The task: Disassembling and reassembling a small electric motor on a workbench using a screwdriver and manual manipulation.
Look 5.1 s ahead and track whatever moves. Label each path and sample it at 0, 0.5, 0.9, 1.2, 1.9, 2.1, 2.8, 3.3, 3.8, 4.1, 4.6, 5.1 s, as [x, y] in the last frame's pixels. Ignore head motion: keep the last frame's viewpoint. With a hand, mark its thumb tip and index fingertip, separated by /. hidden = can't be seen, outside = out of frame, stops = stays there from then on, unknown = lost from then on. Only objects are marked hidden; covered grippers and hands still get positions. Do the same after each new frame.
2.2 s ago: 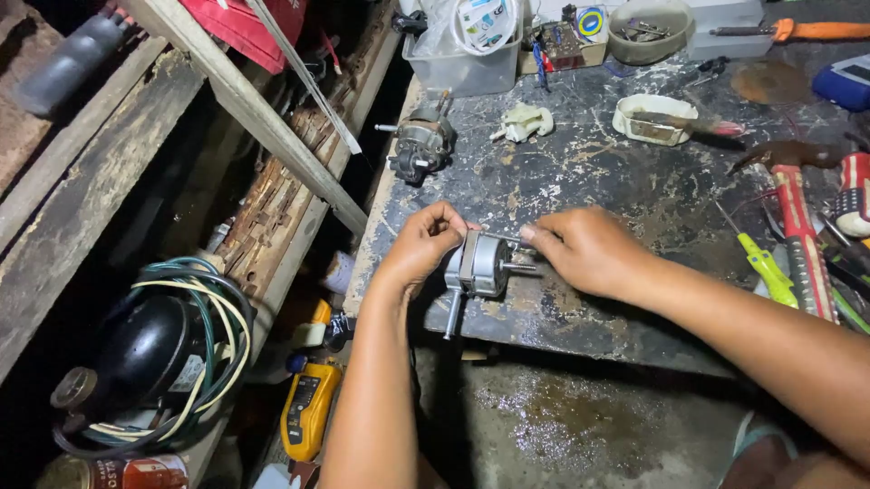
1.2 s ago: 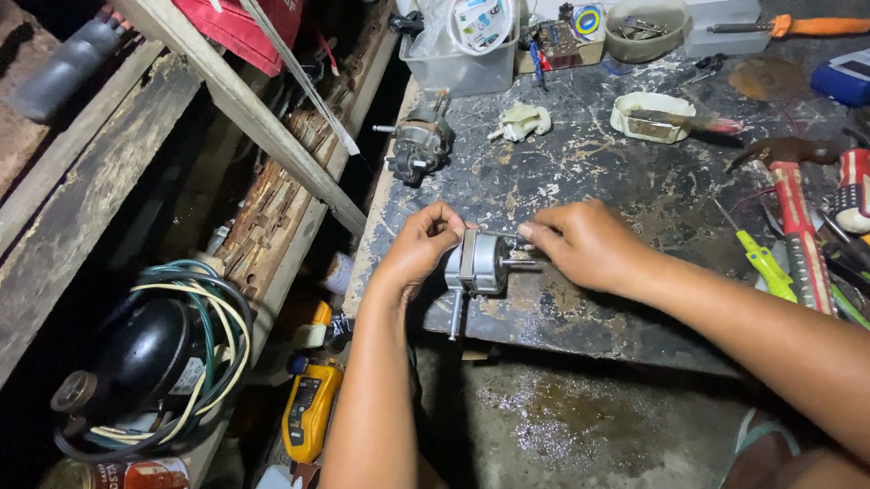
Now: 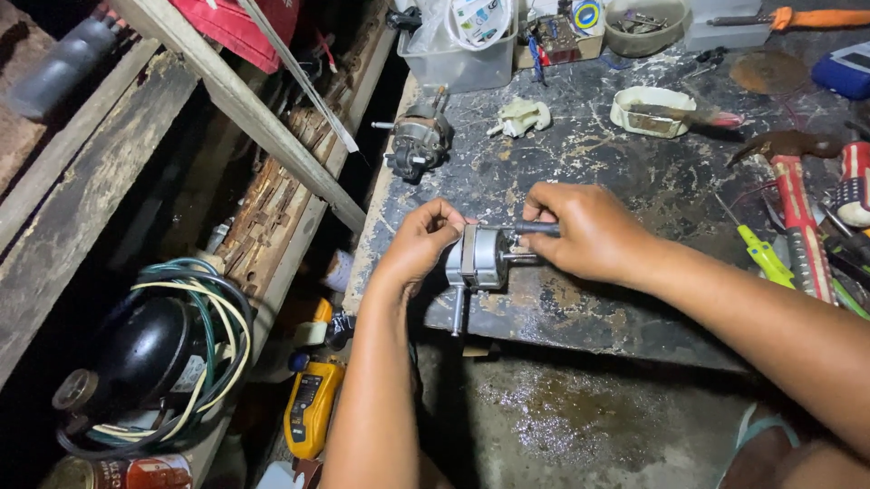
black-handled screwdriver: [533, 227] [525, 224] [531, 224] [530, 225] [539, 222] [538, 223] [529, 225] [539, 227] [536, 228] [688, 169] [731, 197] [750, 208]
left hand: [463, 228]/[465, 220] [467, 228]/[469, 225] [471, 232]/[472, 226] [465, 228]/[467, 225] [466, 228]/[467, 224] [465, 227]/[467, 224] [465, 227]/[469, 224] [461, 226]/[462, 224] [467, 223]/[470, 223] [458, 223]/[464, 231] [455, 234]/[465, 216] [425, 220]/[434, 207]
right hand: [530, 240]/[531, 221] [527, 224]/[535, 229] [524, 232]/[531, 229] [528, 233]/[535, 233] [531, 228]/[532, 218] [538, 231]/[535, 223] [527, 225]/[533, 225] [526, 233]/[529, 228] [535, 225]/[541, 242] [681, 186]/[712, 180] [727, 223]/[740, 172] [625, 298]/[637, 280]

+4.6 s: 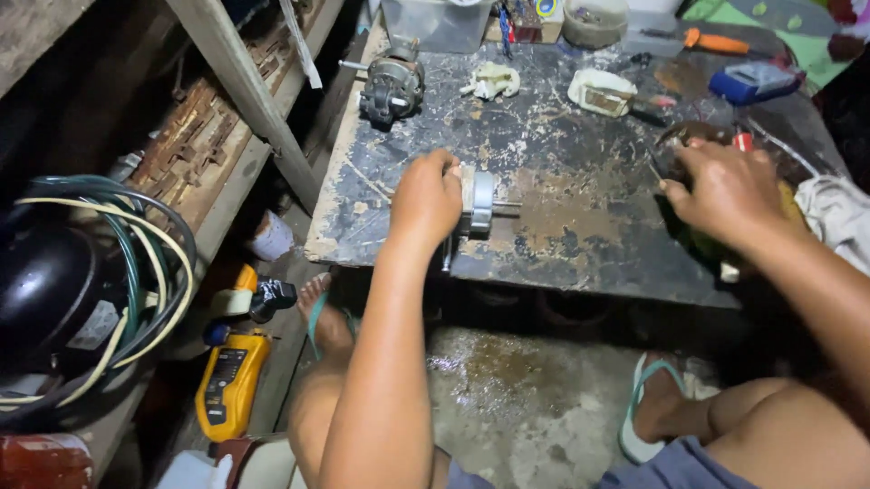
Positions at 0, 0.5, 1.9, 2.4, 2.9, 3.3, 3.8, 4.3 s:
silver electric motor: [474, 201] [466, 201] [564, 184] [575, 175] [578, 176] [522, 121] [503, 149] [523, 138]
black-handled screwdriver: [661, 173] [674, 182] [674, 182] [674, 182] [674, 182] [674, 182] [687, 125] [593, 160]
left hand: [448, 176]/[454, 162] [419, 159]/[426, 148] [503, 187]/[503, 180] [590, 186]/[570, 144] [580, 219]/[583, 142] [511, 88]/[518, 102] [467, 117]/[491, 132] [509, 121]/[507, 141]
right hand: [667, 187]/[676, 147] [592, 246]/[601, 230] [610, 189]/[614, 190] [615, 190]/[606, 184] [617, 178]/[611, 177] [709, 169]/[715, 171] [694, 143]/[708, 139] [601, 176]/[609, 159]

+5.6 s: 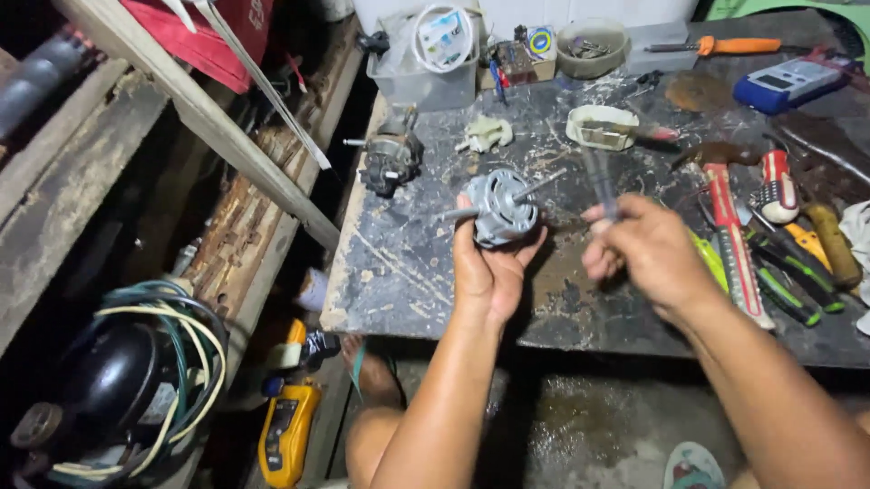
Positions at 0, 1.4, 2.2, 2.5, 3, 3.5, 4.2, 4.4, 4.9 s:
silver electric motor: [502, 208] [524, 229] [514, 228] [519, 233] [521, 229] [513, 232] [507, 222] [483, 213] [456, 220]
black-handled screwdriver: [602, 190] [589, 252] [741, 135] [584, 247] [651, 230] [624, 248] [611, 236] [614, 238] [596, 241]
left hand: [461, 204]/[502, 190] [484, 215]/[539, 230] [469, 205]/[544, 224] [477, 207]/[544, 225] [489, 206]/[520, 213] [498, 210]/[521, 219] [515, 207]/[487, 203] [523, 230]/[454, 180] [508, 216]/[431, 215]
right hand: [600, 231]/[585, 218] [584, 267]/[578, 244] [708, 172]/[686, 172] [588, 274]/[574, 255] [602, 226]/[643, 267] [621, 256]/[596, 241] [579, 237]/[589, 242] [593, 253]/[603, 230] [586, 260]/[582, 245]

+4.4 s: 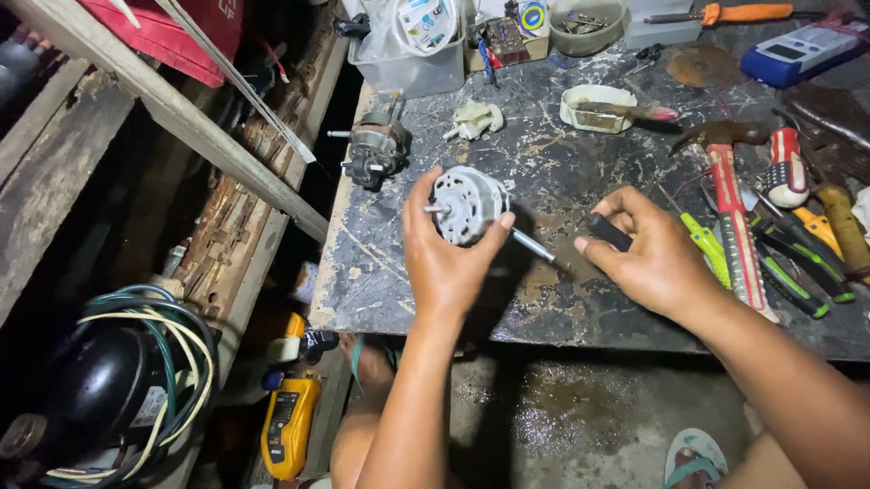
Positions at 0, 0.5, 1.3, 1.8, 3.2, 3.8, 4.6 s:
silver electric motor: [468, 206] [444, 211] [495, 227] [488, 230] [485, 234] [492, 233] [495, 235]
black-handled screwdriver: [606, 231] [586, 236] [553, 261] [538, 262] [529, 269] [565, 232] [553, 224]
left hand: [510, 223]/[436, 172] [499, 205]/[418, 207] [501, 272]/[461, 200] [462, 251]/[461, 242] [457, 244]/[461, 241] [466, 203]/[467, 201] [481, 201]/[486, 202]
right hand: [588, 243]/[599, 218] [581, 251]/[577, 235] [561, 263]/[543, 255] [545, 268]/[532, 260] [532, 275]/[532, 264] [561, 238]/[560, 229] [556, 223]/[547, 217]

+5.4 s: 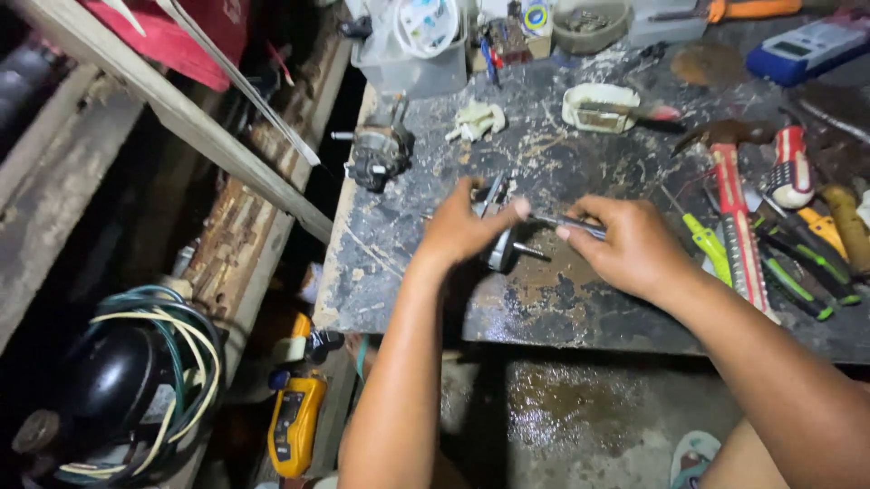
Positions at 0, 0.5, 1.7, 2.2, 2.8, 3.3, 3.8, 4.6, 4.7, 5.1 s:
silver electric motor: [498, 238] [505, 214] [479, 273] [482, 273] [480, 273] [485, 273] stops
black-handled screwdriver: [574, 224] [596, 236] [556, 297] [545, 297] [548, 290] [536, 290] [538, 294] [536, 294] [544, 295] [571, 242]
left hand: [531, 207]/[486, 190] [497, 191]/[493, 167] [457, 306]/[455, 299] [464, 293]/[466, 288] [465, 292]/[464, 290] [468, 293]/[467, 291] [469, 293]/[468, 292] [466, 293]/[468, 289] [470, 293]/[470, 290] [464, 248]/[467, 249]
right hand: [570, 239]/[570, 226] [593, 243]/[595, 230] [555, 308]/[551, 288] [543, 304]/[542, 287] [544, 283]/[535, 288] [532, 294]/[538, 282] [534, 297]/[542, 288] [532, 296]/[531, 288] [537, 293]/[534, 291] [562, 245]/[556, 235]

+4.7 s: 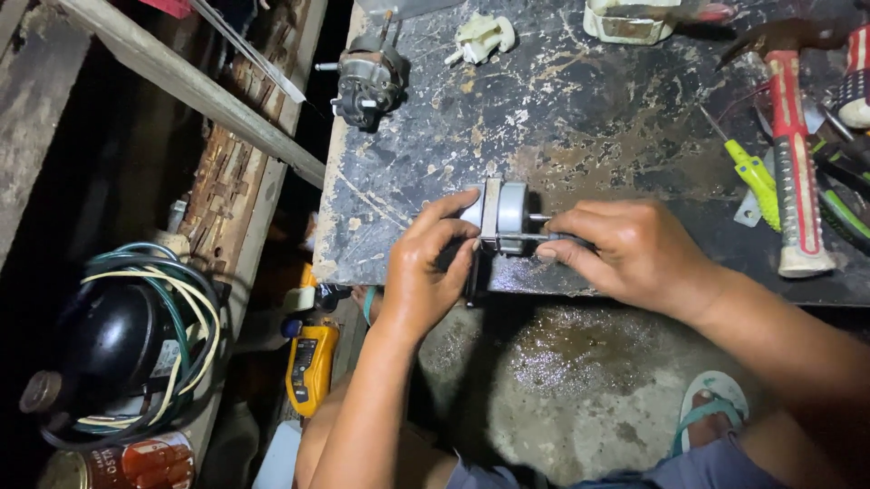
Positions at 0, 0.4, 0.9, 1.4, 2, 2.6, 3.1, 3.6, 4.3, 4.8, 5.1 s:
silver electric motor: [496, 216] [496, 214] [497, 216] [496, 215] [497, 216] [505, 214] [510, 147] stops
black-handled screwdriver: [560, 239] [593, 177] [578, 182] [558, 184] [582, 180] [619, 169] [608, 162] outside [572, 132] outside outside
left hand: [475, 240]/[476, 237] [468, 189]/[471, 190] [478, 180]/[485, 175] [483, 181]/[485, 173] [480, 182]/[484, 177] [511, 262]/[483, 168] [540, 185]/[482, 121] [535, 178]/[482, 115] [530, 182]/[476, 108] [527, 190]/[490, 104] [520, 190]/[490, 107]
right hand: [552, 238]/[548, 236] [582, 180]/[576, 169] [572, 187]/[561, 174] [568, 183]/[560, 180] [570, 188]/[561, 170] [600, 183]/[598, 147] [594, 171]/[600, 146] outside [577, 146]/[578, 125] outside [841, 36]/[860, 31]

